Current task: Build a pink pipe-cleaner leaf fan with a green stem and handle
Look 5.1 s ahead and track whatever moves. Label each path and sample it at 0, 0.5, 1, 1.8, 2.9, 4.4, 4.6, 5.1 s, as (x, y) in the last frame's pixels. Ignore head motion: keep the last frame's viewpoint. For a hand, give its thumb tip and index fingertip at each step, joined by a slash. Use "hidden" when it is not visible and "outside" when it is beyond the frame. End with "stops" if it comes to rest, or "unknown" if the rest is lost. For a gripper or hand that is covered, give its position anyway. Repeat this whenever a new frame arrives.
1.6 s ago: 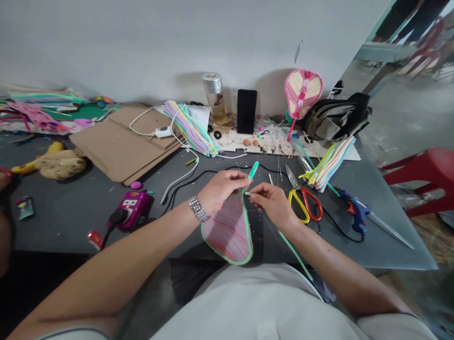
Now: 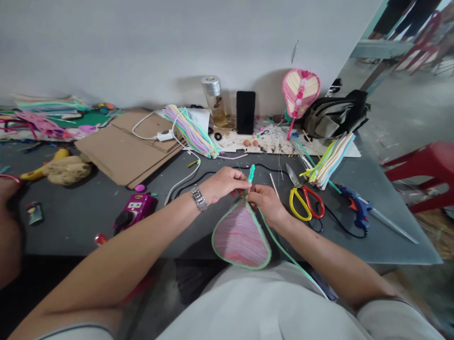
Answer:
pink leaf fan with green rim and handle: (241, 236) (268, 233) (297, 207) (278, 161) (267, 163) (271, 170) stops
long mint-green pipe cleaner: (284, 250) (310, 266) (294, 256) (269, 240) (285, 247) (285, 246) (284, 247) (281, 246)
left hand: (256, 188)/(248, 189) (242, 176)/(237, 177) (238, 187)/(239, 192) (240, 196)/(239, 199) (254, 206)/(250, 209) (254, 202)/(253, 202) (255, 201)/(255, 202) (251, 200)/(253, 203)
right hand: (245, 197)/(250, 201) (253, 186)/(254, 188) (236, 191)/(238, 189) (239, 190)/(243, 194) (254, 199)/(251, 197) (254, 205)/(256, 207) stops

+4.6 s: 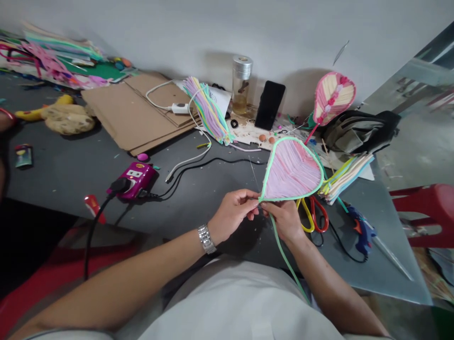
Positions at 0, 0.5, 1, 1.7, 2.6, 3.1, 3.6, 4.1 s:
pink leaf fan with green rim and handle: (291, 172) (289, 171) (286, 168) (295, 170) (282, 171) (288, 169) (286, 166) (283, 163)
long mint-green pipe cleaner: (284, 255) (282, 254) (289, 265) (284, 258) (282, 255) (292, 278) hidden hidden
left hand: (265, 201)/(263, 202) (261, 199)/(260, 202) (256, 198)/(256, 199) (257, 203)/(259, 206) (259, 199)/(258, 204) (260, 201)/(260, 206) (264, 202)/(260, 203) (260, 200)/(258, 202)

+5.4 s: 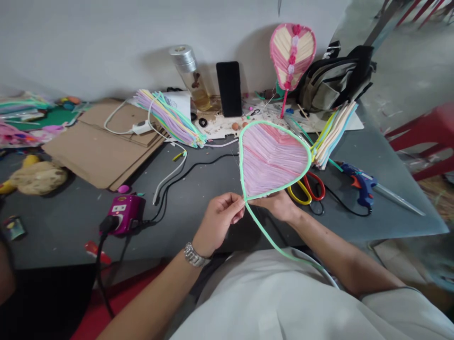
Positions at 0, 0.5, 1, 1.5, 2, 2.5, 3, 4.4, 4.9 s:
pink leaf fan with green rim and handle: (271, 161) (276, 166) (278, 163) (255, 154) (249, 152) (242, 156) (246, 156) (261, 157) (265, 155)
long mint-green pipe cleaner: (278, 249) (274, 261) (267, 262) (275, 254) (246, 201) (245, 195) (247, 195) (288, 266) (286, 268)
left hand: (248, 199)/(241, 213) (253, 215)/(243, 226) (255, 217)/(245, 231) (243, 203)/(239, 209) (239, 197)/(238, 203) (235, 201)/(234, 199) (238, 203)/(237, 203) (237, 202)/(241, 204) (239, 198)/(242, 200)
right hand: (245, 202)/(254, 200) (251, 213)/(256, 212) (258, 205)/(256, 208) (241, 220)/(248, 219) (254, 203)/(254, 208) (251, 199)/(255, 207) (258, 195)/(256, 201) (252, 206)/(252, 215) (251, 204)/(253, 215)

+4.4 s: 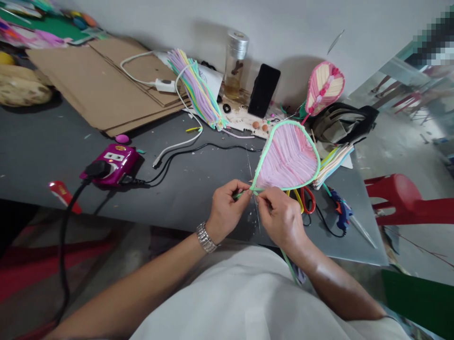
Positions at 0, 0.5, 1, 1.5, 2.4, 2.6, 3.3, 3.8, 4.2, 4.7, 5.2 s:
pink leaf fan with green rim and handle: (287, 159) (292, 158) (288, 168) (278, 162) (289, 159) (286, 161) (284, 167) (324, 113) (285, 100) (296, 114) (274, 117)
long mint-green pipe cleaner: (286, 258) (286, 258) (283, 255) (274, 240) (278, 238) (295, 255) (221, 146) hidden hidden hidden (245, 184)
left hand: (251, 191)/(251, 194) (252, 188)/(253, 192) (251, 190)/(251, 195) (244, 184)/(246, 189) (245, 186)/(245, 192) (244, 188)/(244, 193) (238, 184)/(235, 194) (247, 165)/(241, 180) (228, 154)/(221, 169) (230, 154)/(232, 159) (229, 159)/(233, 161)
right hand: (263, 199)/(260, 207) (264, 197)/(263, 207) (261, 197)/(263, 210) (260, 198)/(250, 197) (252, 180)/(248, 185) (250, 177)/(250, 182) (280, 128)/(279, 131) (241, 169)/(231, 161) (231, 157)/(237, 167) (236, 154)/(239, 163) (236, 165)/(237, 168)

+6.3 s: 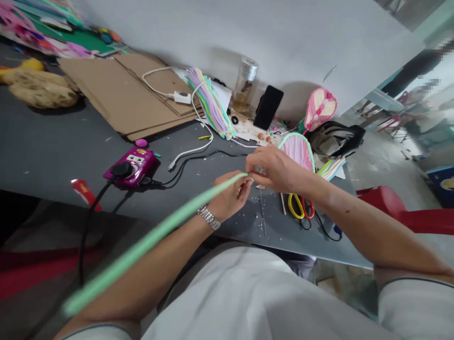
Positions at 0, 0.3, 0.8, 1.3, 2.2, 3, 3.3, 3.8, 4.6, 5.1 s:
pink leaf fan with green rim and handle: (297, 154) (298, 154) (297, 154) (289, 184) (292, 190) (293, 115) (294, 123) (300, 132) (280, 118) (290, 118)
long mint-green pipe cleaner: (163, 230) (217, 255) (180, 104) (187, 129) hidden (251, 171) (250, 175) (252, 177) (251, 176) (255, 175)
left hand: (248, 183)/(247, 189) (250, 181)/(248, 187) (251, 181)/(251, 186) (250, 184)/(249, 189) (254, 183)/(262, 184) (250, 150)/(248, 152) (248, 152)/(246, 153) (246, 158)/(250, 155) (260, 165)/(260, 165) (260, 162)/(255, 166)
right hand: (249, 170)/(253, 176) (258, 176)/(254, 179) (252, 171)/(259, 176) (252, 176)/(254, 172) unknown

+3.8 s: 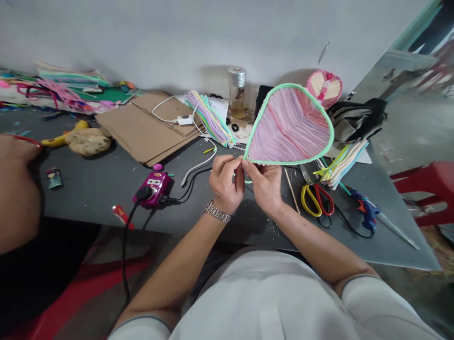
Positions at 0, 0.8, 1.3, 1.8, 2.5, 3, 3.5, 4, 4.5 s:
pink leaf fan with green rim and handle: (289, 128) (265, 119) (274, 117) (274, 118) (273, 120) (276, 120) (266, 123) (277, 124) (286, 132)
long mint-green pipe cleaner: (248, 182) (248, 181) (251, 180) (251, 183) hidden hidden (223, 170) (250, 188) (251, 188)
left hand: (240, 165)/(244, 161) (253, 170)/(255, 169) (252, 167)/(250, 171) (245, 168)/(248, 169) (252, 170)/(249, 174) (249, 173)/(246, 176) (252, 175)/(248, 183) (247, 174)/(246, 178) (247, 173)/(250, 179)
right hand: (243, 160)/(248, 175) (251, 161)/(255, 169) (249, 163)/(251, 168) (249, 163)/(251, 168) (251, 163)/(255, 170) (250, 165)/(256, 172) (249, 170)/(255, 175) (249, 170)/(251, 174) (250, 164)/(257, 175)

